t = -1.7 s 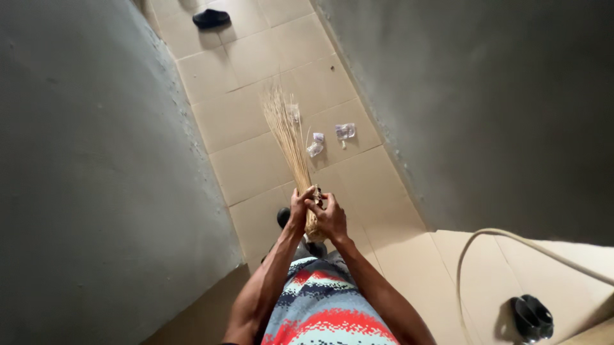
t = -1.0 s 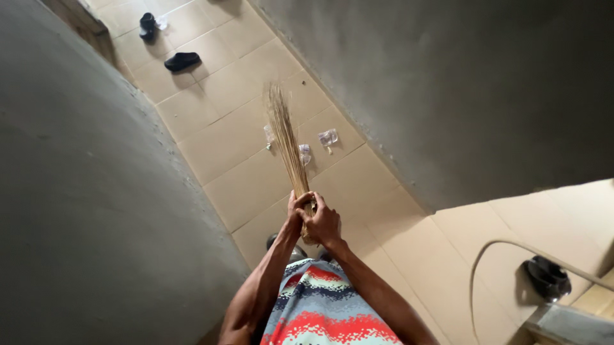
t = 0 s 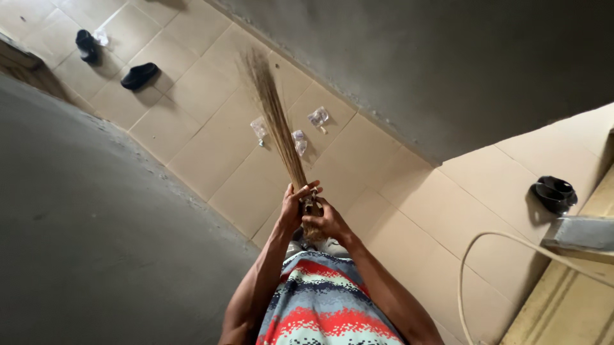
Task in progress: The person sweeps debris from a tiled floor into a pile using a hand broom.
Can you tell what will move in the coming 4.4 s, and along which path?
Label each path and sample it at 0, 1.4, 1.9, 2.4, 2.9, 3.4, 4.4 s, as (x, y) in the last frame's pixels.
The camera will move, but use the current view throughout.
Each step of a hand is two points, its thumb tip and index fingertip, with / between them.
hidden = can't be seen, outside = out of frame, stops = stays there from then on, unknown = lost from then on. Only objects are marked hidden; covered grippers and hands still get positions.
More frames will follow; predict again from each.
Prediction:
straw hand broom: (287, 151) (302, 212) (296, 195) (275, 190) (305, 201) (306, 185) (319, 189)
left hand: (306, 187)/(305, 180) (255, 202)/(266, 201) (247, 197)/(260, 198) (247, 190)/(262, 189) (248, 184)/(263, 185) (252, 180)/(266, 181) (272, 167)/(285, 170)
right hand: (304, 221)/(312, 199) (297, 230)/(296, 233) (291, 236)/(297, 228) (275, 221)/(276, 218) (296, 228)/(300, 222) (299, 225)/(305, 212) (309, 217)/(313, 215)

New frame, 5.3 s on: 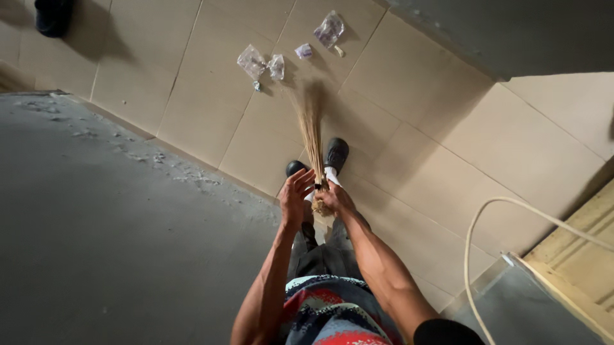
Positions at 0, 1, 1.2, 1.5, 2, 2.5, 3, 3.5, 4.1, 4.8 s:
straw hand broom: (315, 149) (335, 143) (355, 164) (332, 156) (370, 157) (356, 134) (358, 131) (388, 140) (354, 119) (342, 103)
left hand: (288, 181)/(303, 170) (294, 177)/(308, 167) (294, 176)/(309, 165) (296, 177)/(311, 168) (309, 171)/(324, 163) (310, 165)/(326, 157) (313, 153)/(328, 145) (312, 141)/(328, 138) (303, 130)/(320, 127) (294, 124)/(312, 122)
right hand: (318, 199)/(322, 188) (340, 202)/(346, 183) (344, 209)/(348, 201) (333, 201)/(338, 190) (352, 196)/(358, 185) (352, 196)/(361, 174) (344, 172)/(351, 163) (364, 179)/(371, 171) (343, 172)/(354, 158) (334, 155)/(343, 140)

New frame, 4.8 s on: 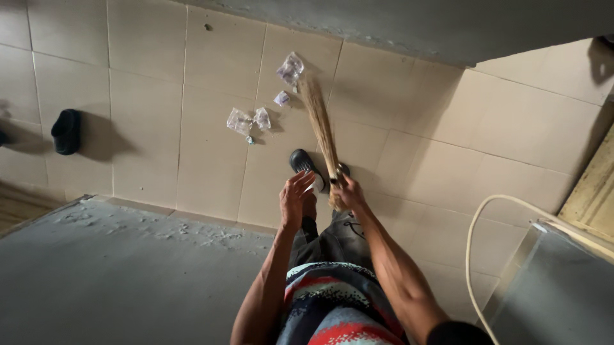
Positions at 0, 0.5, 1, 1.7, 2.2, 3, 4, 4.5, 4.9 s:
straw hand broom: (325, 142) (318, 155) (357, 146) (350, 134) (353, 121) (354, 113) (315, 101) (329, 117) (303, 99)
clear plastic sachet with purple print: (291, 69) (291, 69) (291, 69) (291, 69) (291, 69) (291, 69) (270, 73) (253, 85) (253, 85)
left hand: (288, 182)/(303, 172) (287, 176)/(302, 167) (292, 172)/(305, 162) (307, 163)/(320, 154) (318, 158)/(330, 148) (317, 156)/(329, 146) (307, 163)/(320, 151) (295, 171)/(307, 157) (284, 181)/(297, 166)
right hand: (333, 189)/(337, 172) (321, 194)/(321, 186) (352, 189)/(353, 179) (359, 183)/(364, 169) (358, 159)/(358, 153) (357, 147)/(357, 144) (337, 143)/(342, 125) (335, 148)/(335, 146) (323, 136)/(322, 125)

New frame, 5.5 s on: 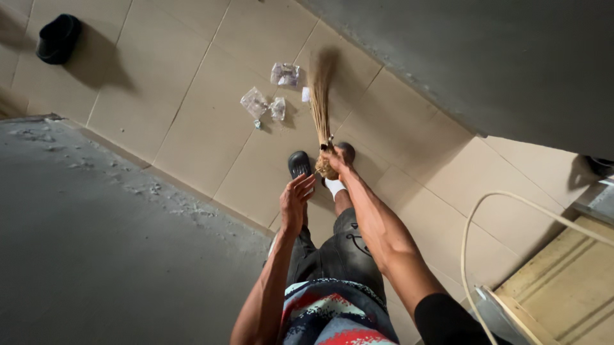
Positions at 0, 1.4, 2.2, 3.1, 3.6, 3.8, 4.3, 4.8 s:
straw hand broom: (321, 117) (312, 158) (311, 142) (304, 111) (333, 106) (320, 100) (337, 80) (336, 65)
small purple and white wrapper: (306, 94) (259, 54) stops
left hand: (289, 186)/(304, 175) (277, 188)/(292, 176) (274, 188)/(290, 176) (286, 166)/(302, 154) (297, 148)/(311, 135) (298, 147)/(312, 133) (305, 136)/(318, 124) (303, 131)/(317, 119)
right hand: (320, 151)/(321, 149) (315, 191)/(315, 184) (315, 176)/(315, 169) (321, 151)/(320, 147) (346, 139)/(344, 139) (336, 130)/(340, 125) (356, 113)/(354, 109) (355, 105)/(360, 91)

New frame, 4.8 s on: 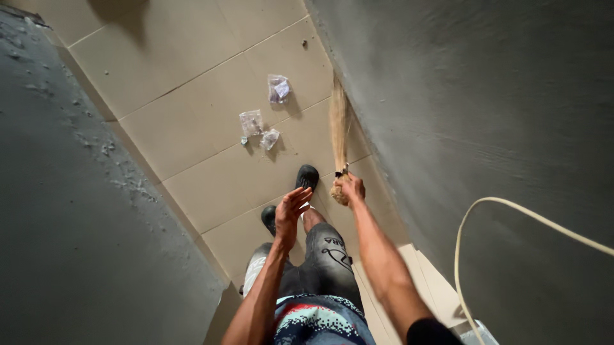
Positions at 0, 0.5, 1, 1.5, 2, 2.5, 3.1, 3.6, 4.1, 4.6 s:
straw hand broom: (339, 142) (334, 150) (330, 138) (325, 142) (325, 130) (319, 140) (306, 156) (326, 188) (333, 196) (333, 195)
left hand: (285, 196)/(301, 188) (283, 196)/(300, 187) (279, 198)/(296, 189) (278, 199)/(296, 190) (273, 205)/(291, 195) (268, 209)/(286, 198) (268, 215)/(286, 203) (259, 231)/(278, 218) (255, 248)/(273, 236) (246, 260)/(265, 245)
right hand: (336, 182)/(346, 172) (338, 192)/(345, 180) (333, 180)/(340, 169) (332, 183)/(336, 170) (333, 169)/(340, 156) (328, 184)/(334, 171) (315, 195)/(315, 188) (325, 218)/(329, 209) (325, 224)/(328, 219) (325, 221)/(328, 215)

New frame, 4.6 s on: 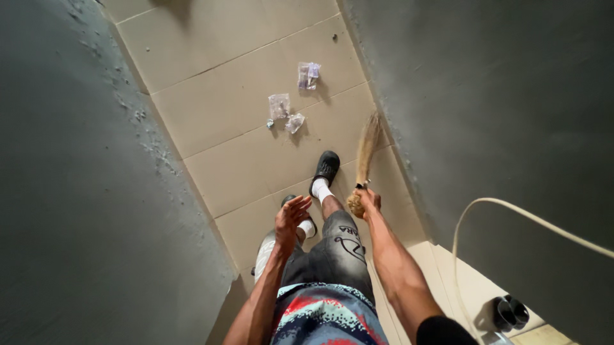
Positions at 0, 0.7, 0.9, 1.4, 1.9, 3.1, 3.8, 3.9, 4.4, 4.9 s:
straw hand broom: (364, 163) (359, 149) (365, 150) (333, 151) (332, 180) (373, 145) (367, 136) (369, 142) (364, 141) (359, 149)
left hand: (284, 204)/(301, 197) (290, 203)/(306, 197) (289, 205)/(305, 198) (295, 207)/(304, 198) (324, 191)/(323, 188) (382, 169)/(380, 166) (374, 166)/(380, 165) (378, 162)/(381, 158) (382, 162)/(379, 160) (372, 163)/(386, 166)
right hand: (355, 187)/(357, 185) (362, 185)/(366, 175) (361, 189)/(372, 175) (346, 193)/(348, 180) (355, 222)/(343, 214) (382, 218)/(395, 181) (399, 207)/(392, 174) (407, 197)/(392, 170) (392, 214)/(404, 185) (404, 198)/(401, 189)

